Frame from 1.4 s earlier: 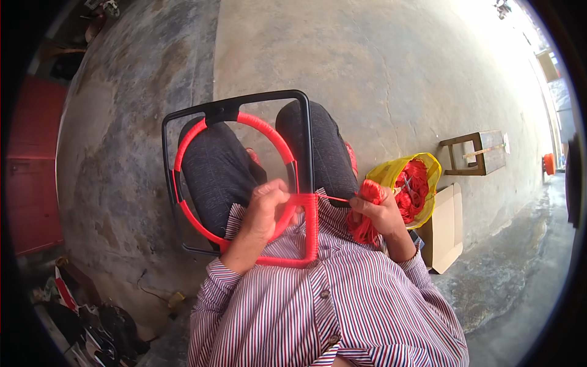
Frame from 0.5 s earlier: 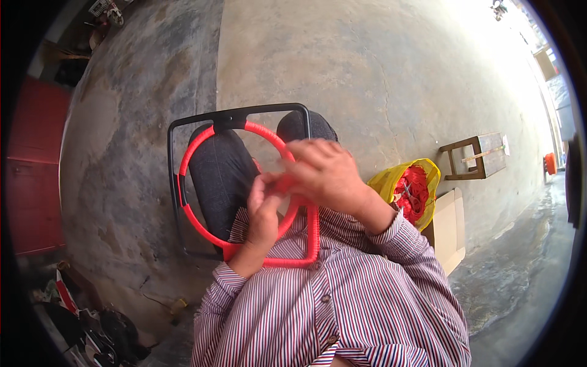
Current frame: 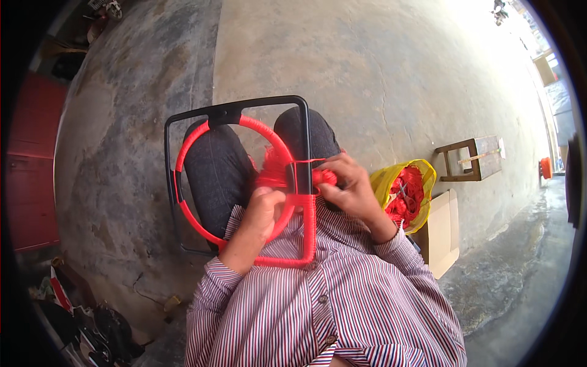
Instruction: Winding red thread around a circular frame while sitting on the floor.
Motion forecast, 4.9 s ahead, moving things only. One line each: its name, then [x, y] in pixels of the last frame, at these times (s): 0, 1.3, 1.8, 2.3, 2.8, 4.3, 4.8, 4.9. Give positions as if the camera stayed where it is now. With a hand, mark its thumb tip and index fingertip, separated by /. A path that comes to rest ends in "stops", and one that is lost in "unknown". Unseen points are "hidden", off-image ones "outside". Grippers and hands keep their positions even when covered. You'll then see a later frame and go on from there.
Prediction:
bundle of red thread: [292, 174] [387, 225] [328, 177] [288, 183] [419, 165] [331, 202] stops
left hand: [285, 197]/[293, 179] [297, 196]/[293, 190] [263, 174]/[288, 176] [263, 183]/[271, 182] [273, 184]/[280, 181] [287, 195]/[296, 195] [286, 203]/[301, 198] [287, 204]/[301, 198]
right hand: [325, 187]/[325, 170] [386, 222]/[386, 206] [334, 191]/[333, 170] [311, 183]/[309, 155] [436, 144]/[427, 132] [311, 199]/[315, 196] stops

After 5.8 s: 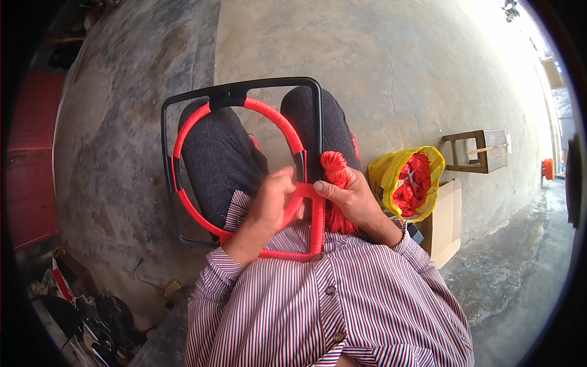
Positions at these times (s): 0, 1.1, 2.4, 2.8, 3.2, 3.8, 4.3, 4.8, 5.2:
bundle of red thread: [338, 192] [338, 190] [290, 142] [294, 158] [417, 193] [356, 183] [471, 160] [345, 213] [270, 162]
left hand: [292, 185]/[309, 175] [294, 180]/[306, 179] [280, 180]/[280, 154] [292, 182]/[299, 157] [291, 174]/[300, 161] [298, 187]/[297, 182] [285, 168]/[297, 164] [276, 161]/[296, 153] [273, 167]/[273, 154]
right hand: [317, 185]/[317, 179] [319, 182]/[318, 179] [319, 166]/[328, 138] [327, 182]/[325, 163] [452, 182]/[429, 181] [337, 182]/[342, 169] [491, 153]/[486, 157] [330, 207]/[317, 187] [318, 168]/[321, 133]

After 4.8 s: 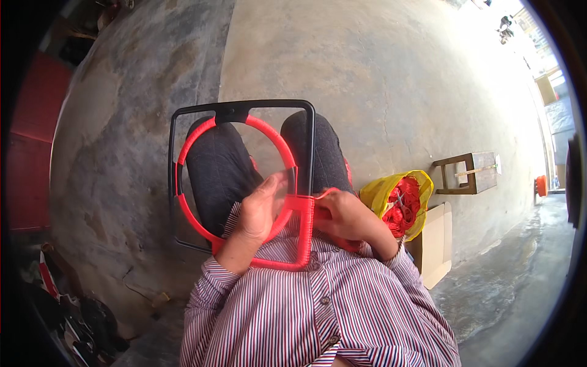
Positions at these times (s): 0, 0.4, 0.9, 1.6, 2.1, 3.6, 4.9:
bundle of red thread: [335, 229] [267, 178] [382, 189] [364, 203] [376, 216] [326, 174] [458, 185]
left hand: [273, 177]/[291, 172] [270, 183]/[271, 171] [265, 179]/[270, 171] [277, 189]/[292, 181] [283, 194]/[288, 194] [288, 191]/[295, 178] [279, 179]/[292, 180]
right hand: [321, 223]/[309, 204] [311, 186]/[315, 154] [390, 183]/[385, 183] [345, 196]/[350, 198] [361, 206]/[366, 212] [346, 184]/[346, 172] [468, 168]/[466, 169]

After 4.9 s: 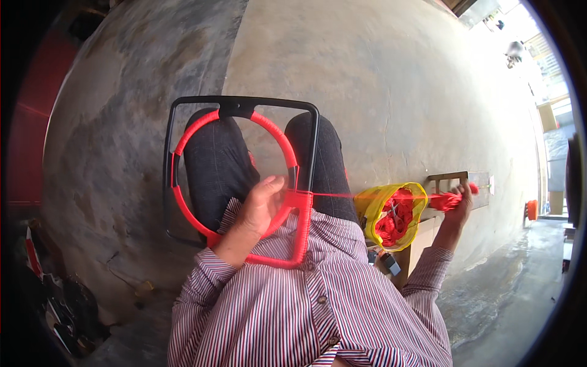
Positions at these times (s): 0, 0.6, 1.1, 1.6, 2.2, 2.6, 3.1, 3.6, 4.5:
bundle of red thread: [451, 198] [323, 226] [299, 175] [420, 198] [366, 201] [393, 217] [373, 206] [298, 161] [450, 213]
left hand: [279, 178]/[291, 180] [277, 176]/[289, 175] [266, 189]/[270, 181] [268, 174]/[278, 171] [278, 190]/[294, 177] [280, 189]/[294, 185] [283, 190]/[300, 187] [275, 187]/[275, 166] [281, 180]/[291, 172]
right hand: [462, 182]/[461, 184] [312, 209]/[306, 167] [305, 187]/[305, 162] [428, 181]/[421, 180] [360, 190]/[361, 192] [396, 199]/[397, 206] [367, 195]/[372, 194] [310, 174]/[314, 149] [468, 200]/[459, 192]

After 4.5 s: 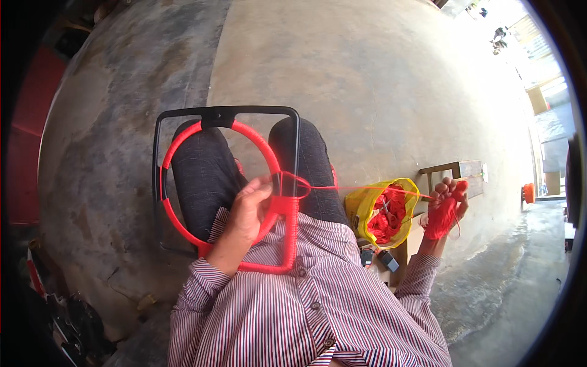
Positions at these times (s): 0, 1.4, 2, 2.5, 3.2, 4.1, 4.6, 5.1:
bundle of red thread: [445, 209] [342, 215] [297, 199] [267, 185] [345, 193] [357, 202] [282, 166] [287, 156]
left hand: [269, 187]/[279, 178] [302, 206]/[282, 173] [261, 174]/[277, 185] [285, 207]/[277, 198] [266, 193]/[280, 171] [272, 195]/[289, 186] [264, 192]/[262, 167] [262, 187]/[255, 162]
right hand: [463, 195]/[453, 187] [340, 232]/[328, 212] [294, 205]/[288, 178] [289, 205]/[279, 176] [336, 191]/[331, 179] [351, 191]/[353, 188] [295, 171]/[299, 158] [310, 174]/[317, 167]

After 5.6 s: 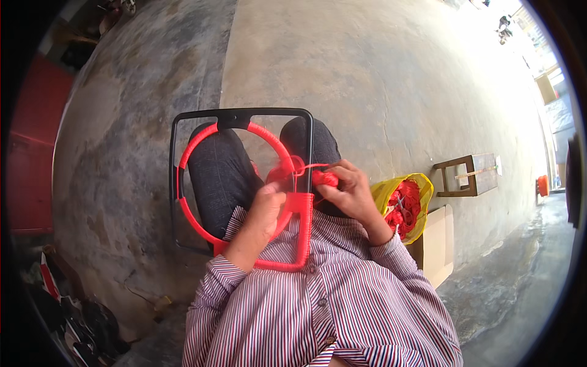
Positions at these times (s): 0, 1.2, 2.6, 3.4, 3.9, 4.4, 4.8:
bundle of red thread: [299, 174] [398, 213] [309, 192] [423, 177] [359, 185] [369, 200] [367, 210]
left hand: [293, 194]/[298, 180] [292, 194]/[294, 187] [268, 179]/[280, 175] [273, 180]/[281, 168] [274, 191]/[291, 177] [280, 193]/[288, 193] [282, 193]/[286, 193]
right hand: [324, 191]/[328, 181] [399, 202]/[406, 192] [323, 180]/[321, 156] [432, 154]/[425, 148] [359, 168]/[351, 165] [374, 184]/[375, 192] [369, 200]/[369, 203]

